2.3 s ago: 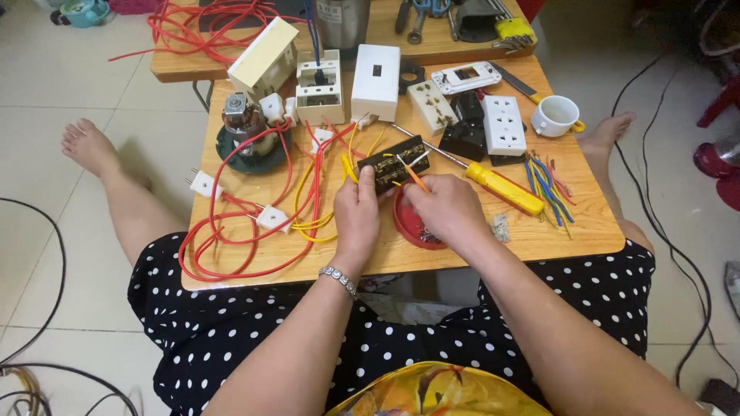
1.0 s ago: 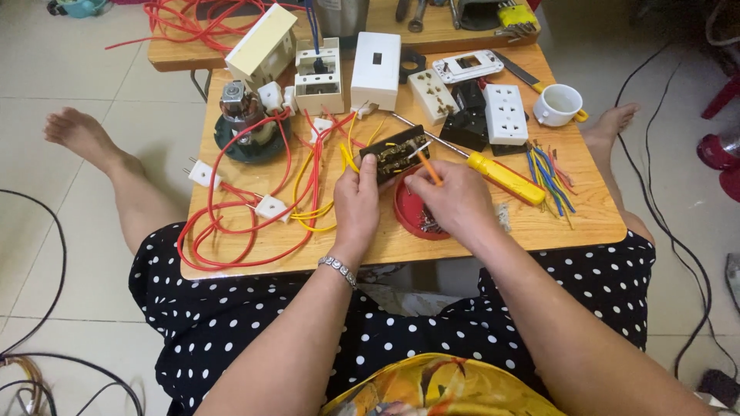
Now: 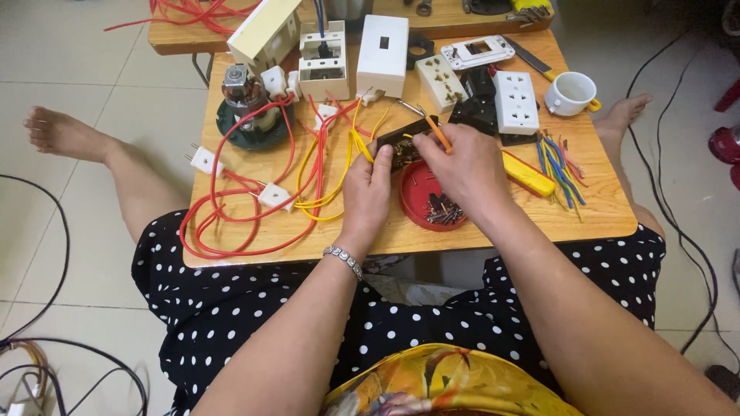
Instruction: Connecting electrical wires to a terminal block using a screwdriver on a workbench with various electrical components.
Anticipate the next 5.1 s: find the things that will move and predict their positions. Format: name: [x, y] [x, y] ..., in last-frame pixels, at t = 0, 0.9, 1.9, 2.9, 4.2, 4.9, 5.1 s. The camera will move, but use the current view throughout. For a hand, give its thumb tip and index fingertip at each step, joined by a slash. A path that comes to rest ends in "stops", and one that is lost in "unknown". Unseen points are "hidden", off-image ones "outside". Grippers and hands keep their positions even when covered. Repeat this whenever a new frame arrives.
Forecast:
small orange screwdriver: [439, 134] [434, 145] [441, 166] [433, 170] [431, 166] stops
left hand: [385, 151]/[393, 143] [382, 149]/[388, 140] [392, 154]/[398, 139] [394, 164]/[397, 140] [390, 158]/[395, 137] stops
right hand: [419, 140]/[427, 150] [424, 167]/[420, 152] [448, 182]/[442, 166] [445, 185]/[444, 185] [445, 176]/[439, 188] [440, 183]/[440, 176] [440, 178]/[433, 177]

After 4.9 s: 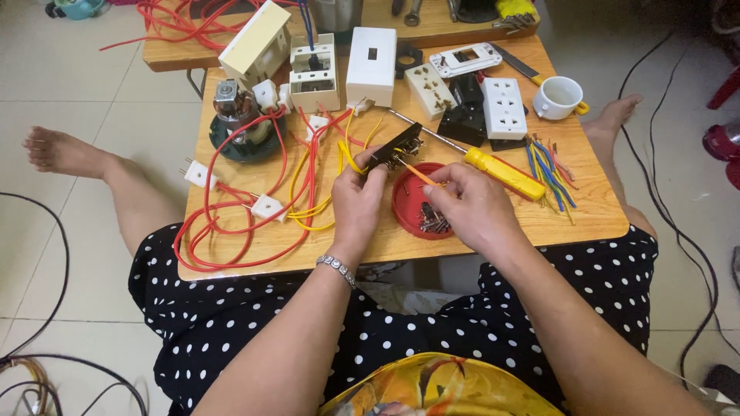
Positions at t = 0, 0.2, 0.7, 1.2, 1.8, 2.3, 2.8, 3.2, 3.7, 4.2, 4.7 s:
right hand: [431, 194]/[432, 186] [431, 188]/[425, 188] [432, 193]/[430, 193] [433, 193]/[426, 198] [426, 203]/[430, 192] [427, 200]/[431, 193] [433, 190]/[430, 200] [436, 190]/[432, 201] [430, 192]/[435, 210] [431, 194]/[435, 198] [432, 191]/[427, 195]

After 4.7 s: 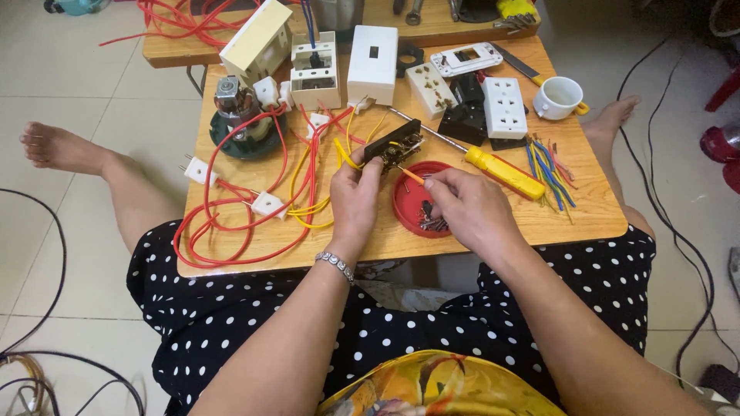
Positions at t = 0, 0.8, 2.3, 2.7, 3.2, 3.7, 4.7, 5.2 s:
black socket terminal block: [393, 146] [400, 141] [461, 139] [467, 138] [455, 137] [459, 111] [441, 37] [459, 58]
small orange screwdriver: [419, 179] [484, 141] [507, 164] [513, 159] [504, 163] [509, 135] [452, 58] [439, 125]
bunch of yellow wires: [324, 180] [320, 185] [329, 163] [329, 153] [366, 146] [354, 141] [345, 138] [361, 138]
left hand: [376, 163]/[383, 151] [363, 142]/[374, 145] [366, 142]/[363, 132] [344, 117]/[348, 133] [367, 118]/[363, 168] [383, 130]/[377, 141] [365, 139]/[356, 114] [376, 134]/[381, 117]
right hand: [431, 189]/[426, 193] [461, 140]/[451, 154] [495, 134]/[495, 148] [504, 129]/[498, 148] [495, 137]/[490, 135] [486, 125]/[491, 129] [438, 60]/[467, 56] [409, 138]/[411, 110]

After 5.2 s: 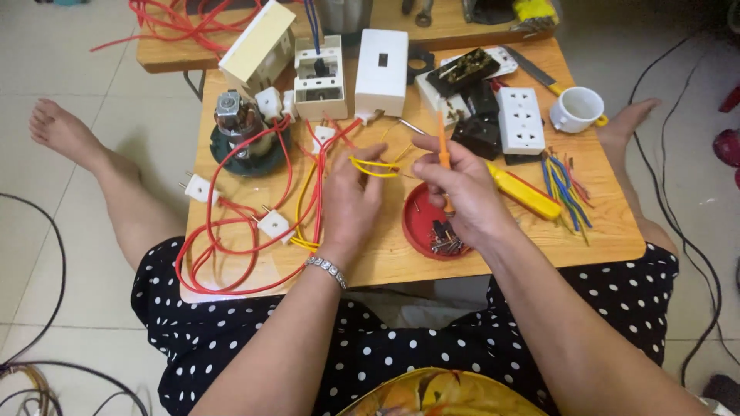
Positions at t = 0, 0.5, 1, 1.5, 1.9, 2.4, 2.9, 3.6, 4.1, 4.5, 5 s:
small orange screwdriver: [444, 156] [411, 189] [438, 165] [455, 170] [441, 190] [454, 169] [450, 168] [469, 167] [460, 168] [456, 168] [445, 171]
bunch of yellow wires: [368, 169] [398, 222] [416, 228] [413, 229] [404, 225] [394, 220] [398, 218] [384, 225] [386, 201] [376, 212] [388, 239]
left hand: [382, 164]/[387, 148] [397, 215]/[412, 214] [409, 226]/[436, 229] [403, 222]/[435, 229] [392, 219]/[418, 214] [384, 222]/[407, 224] [373, 221]/[405, 223] [382, 226]/[384, 172] [380, 208]/[399, 180] [369, 199]/[384, 181] [343, 213]/[320, 198]
right hand: [414, 169]/[416, 141] [401, 214]/[396, 184] [419, 170]/[424, 175] [431, 153]/[434, 163] [417, 170]/[425, 181] [426, 161]/[437, 171] [427, 160]/[432, 168] [443, 170]/[448, 162] [437, 179]/[439, 168] [436, 182]/[436, 171] [425, 184]/[425, 174]

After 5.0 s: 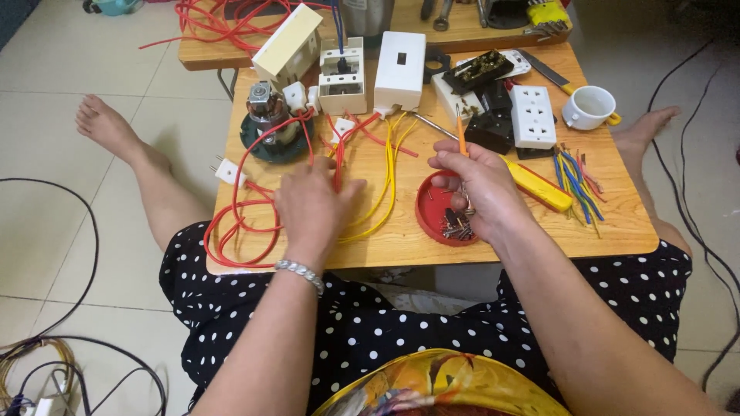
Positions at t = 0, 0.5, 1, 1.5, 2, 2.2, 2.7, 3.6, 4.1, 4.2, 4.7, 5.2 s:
small orange screwdriver: [462, 143] [497, 137] [505, 195] [496, 195] [494, 194] [493, 195] [486, 196] stops
white two-pin plug: [306, 204] [313, 199] [320, 195] [335, 191] [357, 173] [333, 181] [332, 182] [407, 163] [409, 161] [408, 159] [411, 162] [427, 163]
white two-pin plug: [230, 173] [230, 173] [231, 175] [261, 174] [277, 176] [265, 177] stops
looped red cord: [252, 229] [252, 229] [245, 227] [266, 230] [294, 231] [287, 234] [294, 240] [296, 230] [299, 233] stops
red dish of screws: [453, 208] [453, 208] [453, 208] [453, 208] [455, 202] [451, 201] [442, 200] [439, 199] [446, 199] stops
left hand: [357, 185]/[334, 169] [365, 164]/[337, 127] [326, 208]/[303, 188] [354, 205]/[336, 173] [374, 180]/[360, 146] [342, 184]/[334, 155] [340, 201]/[320, 181] [407, 175]/[402, 161] [403, 173]/[402, 159] [402, 171]/[401, 157] [405, 172]/[406, 158] [424, 175]/[422, 153]
right hand: [443, 155]/[442, 146] [476, 156]/[475, 149] [491, 209]/[500, 198] [489, 209]/[493, 200] [486, 205]/[492, 196] [485, 205]/[491, 195] [476, 211]/[482, 198] [472, 214]/[478, 197] [482, 207]/[482, 189] [483, 210]/[484, 189] [486, 206]/[486, 192] [487, 208]/[482, 198]

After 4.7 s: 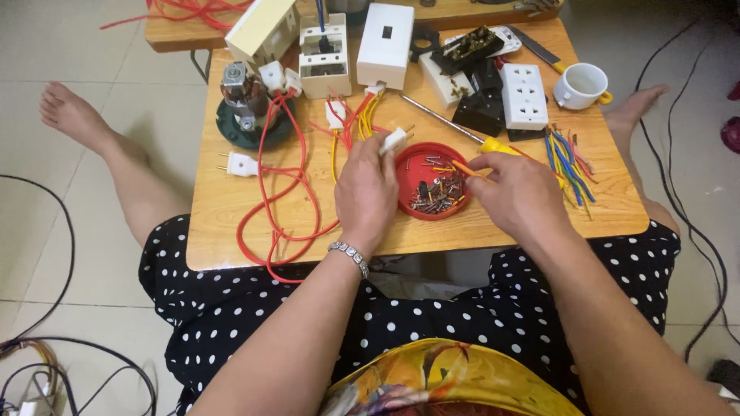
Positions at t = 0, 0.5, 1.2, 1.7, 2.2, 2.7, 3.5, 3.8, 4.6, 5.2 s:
small orange screwdriver: [472, 172] [469, 176] [429, 162] [430, 166] [432, 166] [433, 164] [445, 177] [441, 175] [442, 176] [435, 172]
white two-pin plug: [393, 141] [410, 141] [406, 140] [410, 142] [408, 143] [408, 143] [412, 145] stops
left hand: [388, 153]/[389, 138] [409, 155]/[406, 132] [404, 150]/[399, 135] [406, 154]/[402, 137] [407, 155]/[402, 139] [408, 155]/[402, 139] [409, 158]/[405, 141] stops
right hand: [474, 186]/[473, 171] [474, 188]/[469, 178] [442, 176]/[436, 170] [437, 182]/[430, 172] [446, 188]/[436, 170] [439, 186]/[431, 166] [437, 195]/[437, 171] [448, 195]/[448, 179] [448, 198]/[445, 177] [445, 184]/[436, 177]

